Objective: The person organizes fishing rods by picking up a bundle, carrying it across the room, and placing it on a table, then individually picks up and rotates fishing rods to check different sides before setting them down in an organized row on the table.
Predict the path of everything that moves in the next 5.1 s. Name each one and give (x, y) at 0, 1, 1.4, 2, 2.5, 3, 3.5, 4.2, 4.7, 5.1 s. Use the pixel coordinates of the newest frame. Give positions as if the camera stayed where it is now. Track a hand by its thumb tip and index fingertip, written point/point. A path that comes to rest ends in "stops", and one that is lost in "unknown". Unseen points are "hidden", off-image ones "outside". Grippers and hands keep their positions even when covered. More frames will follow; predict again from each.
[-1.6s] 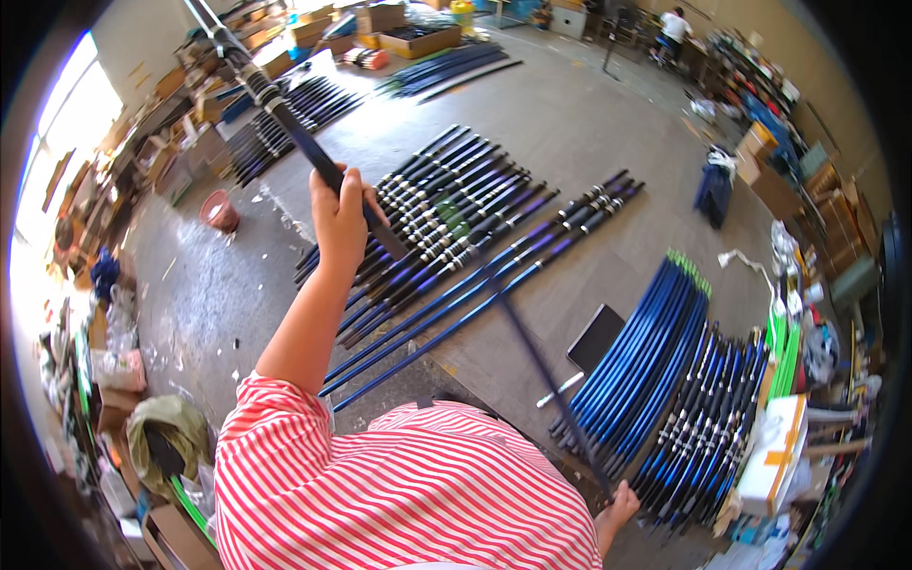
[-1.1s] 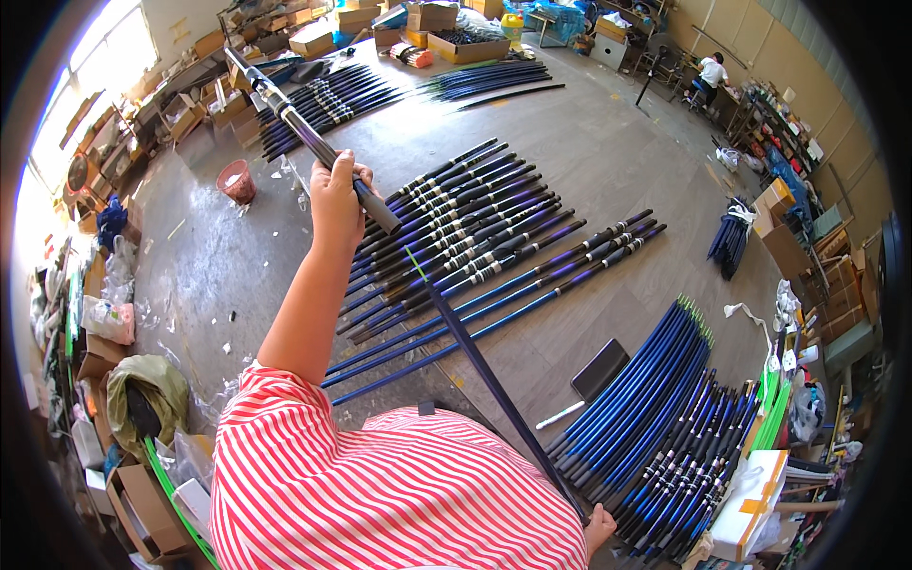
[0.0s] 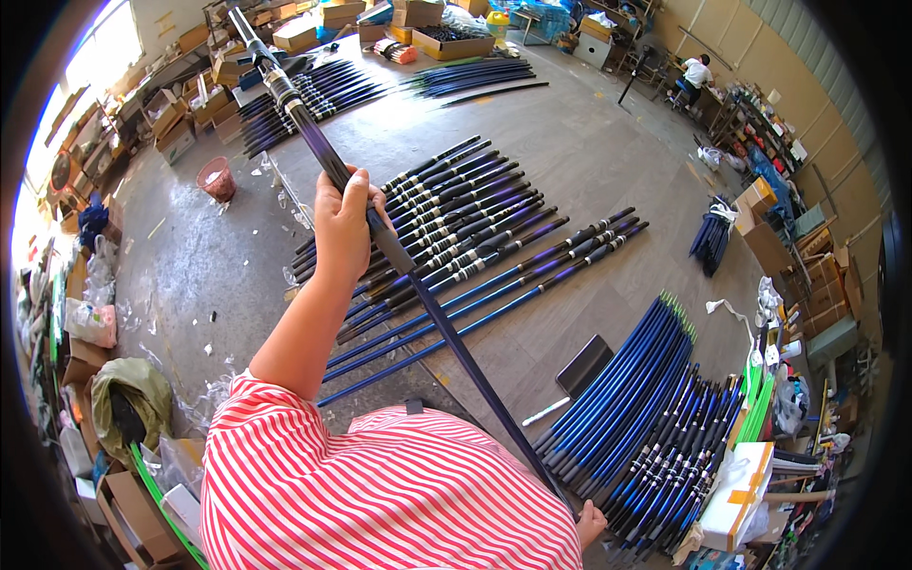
black and purple rod handle section: (306, 125) (352, 125) (516, 172) (537, 341) (533, 434) (572, 482) (710, 428) (732, 423) (721, 398) (732, 358)
blue rod section with green tip: (482, 388) (487, 389) (557, 437) (484, 176) (430, 294) hidden hidden (593, 427) (580, 406) (585, 420)
left hand: (359, 170)/(358, 169) (410, 195)/(407, 191) (568, 404)/(574, 374) (495, 208)/(527, 209) (412, 239)/(439, 287) (465, 390)/(453, 405) (539, 412)/(540, 437) (429, 396)/(407, 405) (432, 398)/(437, 377) (386, 434)/(366, 430)
right hand: (591, 499)/(581, 517) (583, 501)/(571, 517) (598, 471)/(567, 468) (598, 486)/(577, 492) (633, 520)/(619, 530) (731, 530)/(720, 512) (661, 472)/(697, 411) (743, 428)/(737, 423) (720, 402)/(711, 403) (732, 362)/(720, 375)

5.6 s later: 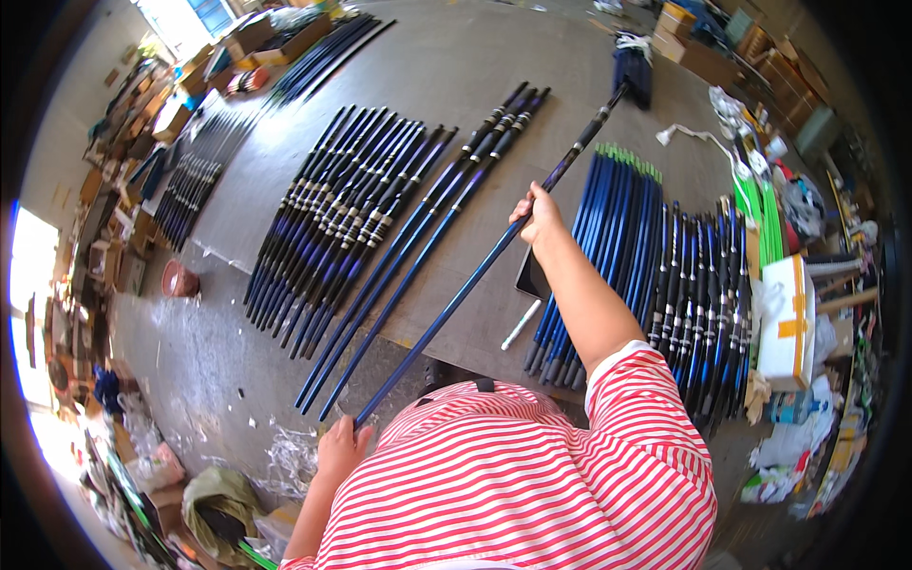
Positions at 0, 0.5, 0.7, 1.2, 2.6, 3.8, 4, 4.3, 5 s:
black and purple rod handle section: (573, 154) (508, 154) (521, 146) stops
blue rod section with green tip: (439, 322) (412, 306) stops
black and purple rod handle section: hidden hidden hidden (651, 317) (651, 317) (651, 317) (659, 310) (637, 253) (241, 123)
blue rod section with green tip: hidden hidden hidden (639, 299) (426, 173) (666, 300) (683, 271) (683, 225) (461, 241)
left hand: (369, 431)/(355, 431) (370, 387)/(364, 381) (362, 377)/(356, 373) (415, 325)/(414, 319) (542, 385)/(565, 334) (473, 363)/(474, 349) (483, 363)/(485, 350) (525, 372)/(537, 353) (324, 183)/(318, 179)
right hand: (532, 180)/(529, 196) (499, 209)/(493, 214) (568, 262)/(558, 267) (613, 388)/(626, 385) (550, 356)/(526, 370) (622, 404)/(631, 412) (633, 404)/(628, 408) (617, 407)/(614, 402) (603, 395)/(598, 411)

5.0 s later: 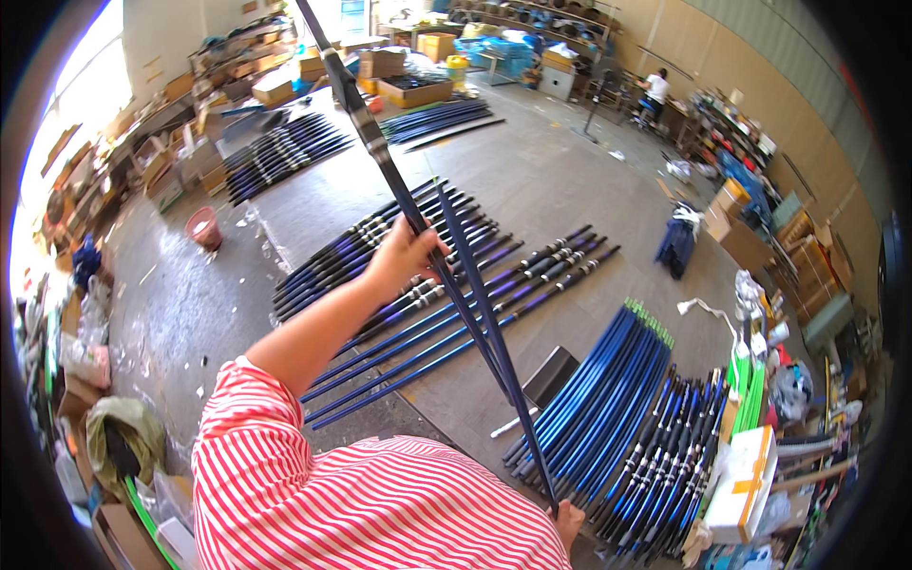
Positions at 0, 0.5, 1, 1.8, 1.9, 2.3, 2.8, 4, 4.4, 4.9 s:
black and purple rod handle section: (373, 142) (265, 156) (333, 217) (286, 142) (283, 145) (299, 147) (320, 150) (335, 145) (346, 145) (432, 168)
blue rod section with green tip: (492, 335) (485, 356) (512, 358) (482, 373) (475, 374) (471, 379) (475, 386) (477, 384) (475, 389) (514, 423)
left hand: (433, 235)/(428, 229) (272, 144)/(277, 149) (343, 252)/(344, 257) (321, 170)/(318, 173) (318, 166)/(316, 170) (328, 164)/(325, 168) (346, 179)/(341, 179) (368, 184)/(363, 181) (376, 186)/(371, 183) (485, 312)/(469, 278)
right hand: (565, 499)/(553, 514) (587, 513)/(581, 525) (584, 517)/(571, 532) (568, 519)/(563, 528) (569, 518)/(563, 530) (564, 523)/(565, 533) (563, 523)/(562, 539) (554, 527)/(558, 534) (558, 522)/(554, 540) (561, 477)/(526, 482)

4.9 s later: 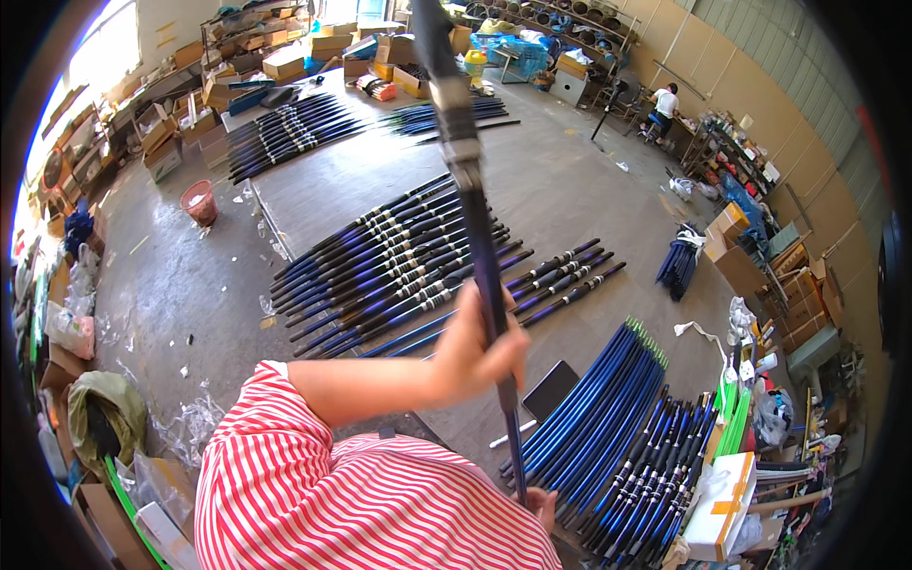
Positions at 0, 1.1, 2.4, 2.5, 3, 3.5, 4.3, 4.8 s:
black and purple rod handle section: (465, 171) (511, 404) (691, 427) (702, 405) (712, 412) (703, 418) (683, 341) (627, 326)
blue rod section with green tip: (513, 435) (418, 235) hidden hidden hidden (545, 426) (507, 405) (466, 400)
left hand: (524, 340)/(510, 303) (397, 214)/(428, 238) (536, 416)/(550, 442) (538, 410)/(554, 437) (539, 409)/(562, 425) (389, 407)/(378, 421) (349, 450)/(327, 438) (355, 457)/(337, 440)
right hand: (558, 492)/(522, 494) (594, 515)/(584, 521) (528, 441)/(547, 404) (545, 421)/(545, 413) (541, 430)/(572, 406) (698, 408)/(701, 403) (662, 338)/(656, 358) (597, 326)/(591, 342)

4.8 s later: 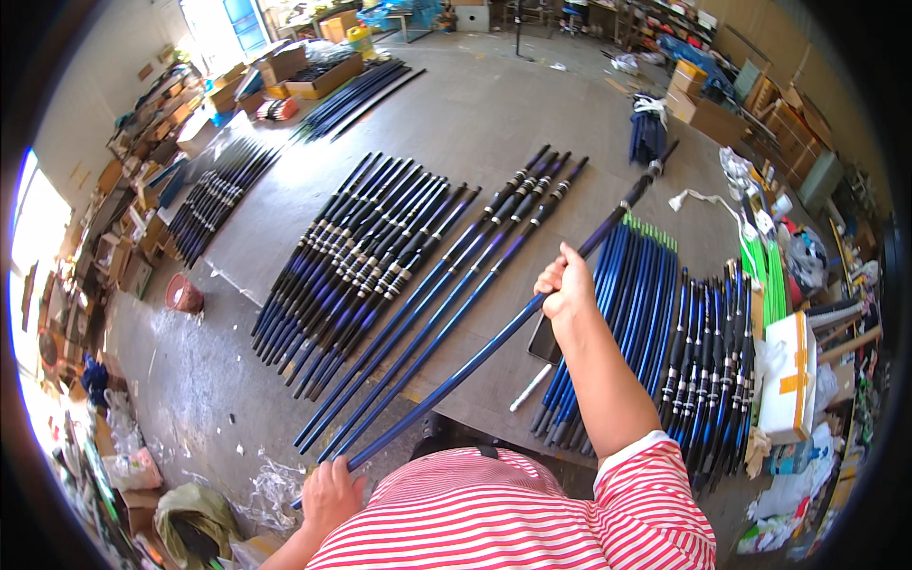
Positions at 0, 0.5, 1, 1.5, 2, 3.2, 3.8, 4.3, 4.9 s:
black and purple rod handle section: (610, 222) (591, 234) (546, 247) (548, 220) stops
blue rod section with green tip: (456, 379) (444, 402) (440, 363) (422, 368) stops
black and purple rod handle section: hidden hidden (674, 378) (674, 378) (674, 378) (674, 378) (662, 300) (559, 151) (258, 217)
blue rod section with green tip: hidden hidden hidden hidden (656, 357) (671, 345) (694, 252) (671, 142) (531, 300)
left hand: (368, 479)/(345, 469) (365, 489)/(369, 503) (396, 431)/(385, 436) (394, 418)/(380, 416) (418, 387)/(404, 386) (420, 401)/(407, 399) (496, 417)/(497, 401) (568, 430)/(580, 401) (270, 227)/(278, 233)
right hand: (564, 242)/(564, 262) (526, 281)/(530, 302) (523, 285)/(520, 294) (588, 400)/(580, 398) (620, 452)/(634, 447) (646, 439)/(651, 444) (646, 428)/(633, 435) (588, 432)/(576, 405) (639, 437)/(633, 458)

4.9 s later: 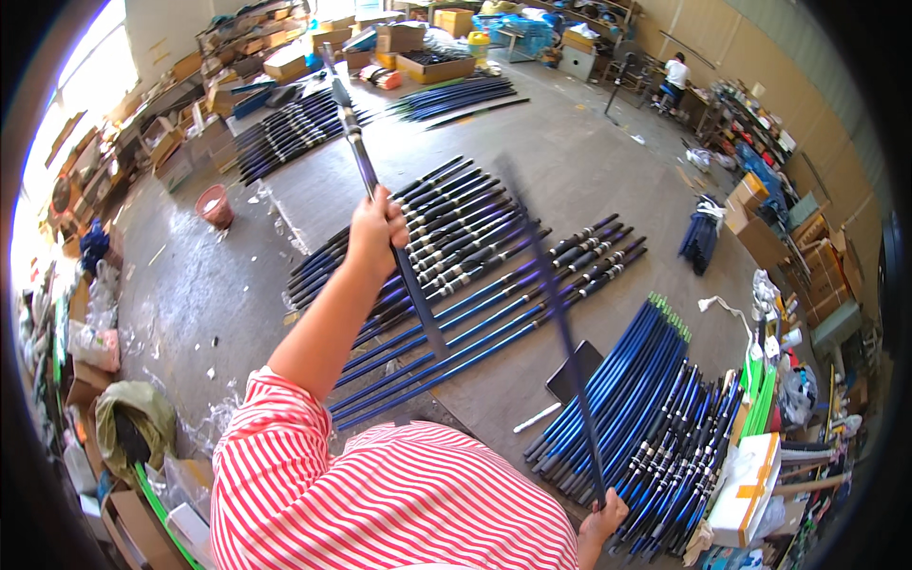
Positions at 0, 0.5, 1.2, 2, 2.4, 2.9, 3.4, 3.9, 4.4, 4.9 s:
black and purple rod handle section: (366, 171) (265, 163) (281, 156) (317, 138) (438, 146) (505, 323) (522, 390) (539, 473) (620, 448) (703, 413)
blue rod section with green tip: (566, 342) (490, 392) (492, 395) (497, 411) (544, 469) (423, 86) (432, 258) hidden hidden hidden
left hand: (382, 186)/(386, 195) (269, 153)/(275, 157) (285, 145)/(290, 149) (329, 135)/(331, 146) (504, 269)/(506, 260) (546, 429)/(573, 367) (404, 205)/(436, 232) (420, 377)/(431, 395) (482, 410)/(485, 430) (519, 418)/(534, 441)
right hand: (614, 489)/(603, 505) (598, 508)/(592, 511) (598, 507)/(594, 524) (587, 510)/(584, 528) (575, 469)/(553, 471) (569, 468)/(551, 477) (616, 499)/(605, 510) (688, 510)/(674, 528) (805, 476)/(804, 429) (524, 427)/(541, 409)

